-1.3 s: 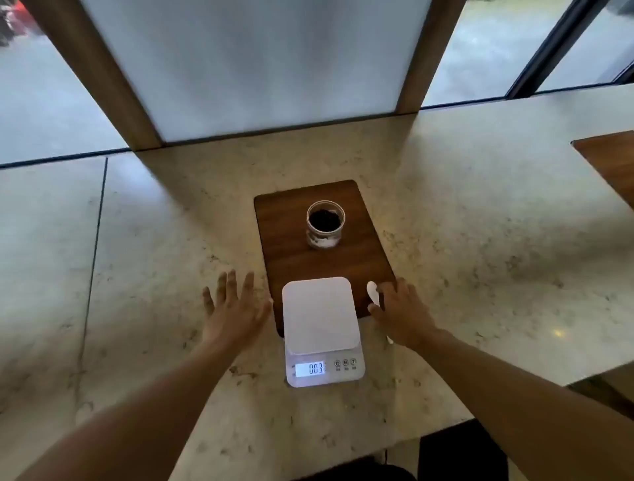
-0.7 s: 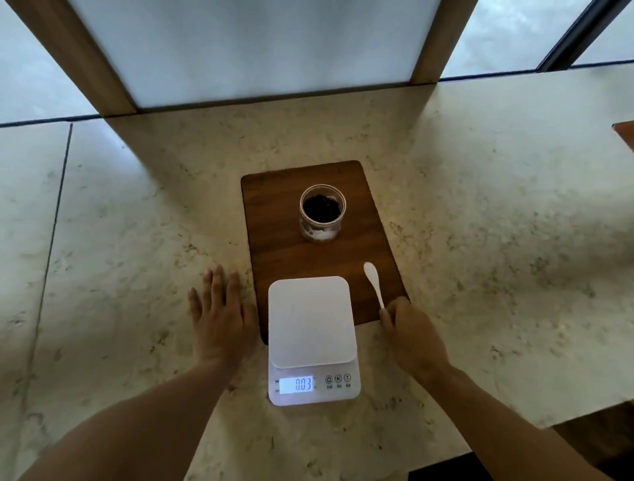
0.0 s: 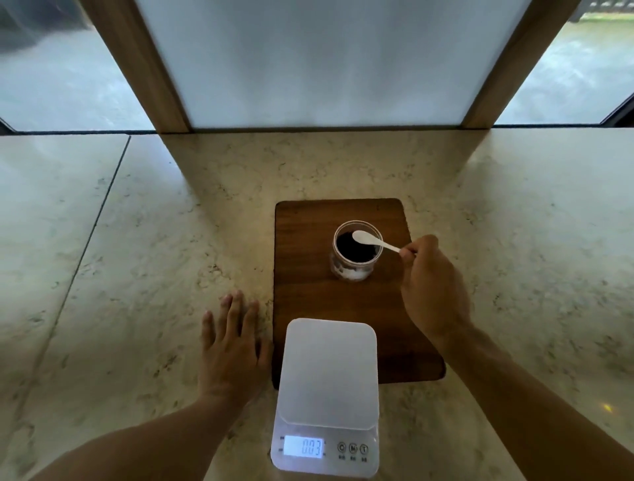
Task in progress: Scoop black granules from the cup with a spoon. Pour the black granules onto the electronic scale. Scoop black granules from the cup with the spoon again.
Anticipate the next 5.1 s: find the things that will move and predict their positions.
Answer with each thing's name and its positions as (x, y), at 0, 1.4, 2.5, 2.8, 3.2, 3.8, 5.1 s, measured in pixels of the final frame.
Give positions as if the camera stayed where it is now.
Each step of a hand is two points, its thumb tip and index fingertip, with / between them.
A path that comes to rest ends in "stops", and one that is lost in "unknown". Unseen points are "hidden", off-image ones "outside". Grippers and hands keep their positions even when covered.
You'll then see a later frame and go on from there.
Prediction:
white plastic spoon: (381, 244) (368, 251) (373, 247) (377, 253) (367, 300) (355, 363) (386, 247)
spoonful of black granules: hidden hidden (357, 239) (360, 243) (347, 290) (335, 355) (329, 365)
right hand: (405, 251)/(409, 254) (388, 244)/(384, 265) (401, 246)/(392, 264) (408, 252)/(400, 272) (403, 299)/(397, 322) (386, 363)/(381, 377) (407, 253)/(410, 261)

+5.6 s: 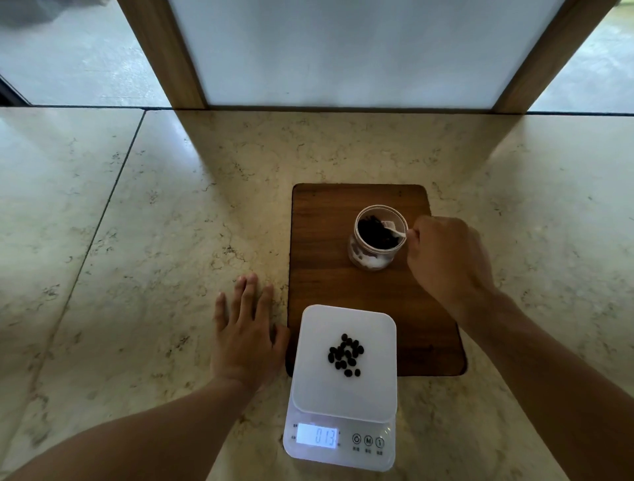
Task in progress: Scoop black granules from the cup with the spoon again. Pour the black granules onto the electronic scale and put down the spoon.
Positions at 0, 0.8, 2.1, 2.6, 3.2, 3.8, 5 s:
white plastic spoon: (398, 234) (393, 238) (393, 235) (394, 231) (399, 238) (381, 342) (396, 343)
spoonful of black granules: hidden hidden (375, 226) (376, 224) (377, 229) (357, 334) (346, 351)
right hand: (416, 234)/(419, 241) (414, 226)/(411, 246) (420, 231)/(412, 247) (424, 228)/(416, 245) (436, 233)/(427, 254) (416, 337)/(412, 359) (429, 368)/(417, 372)

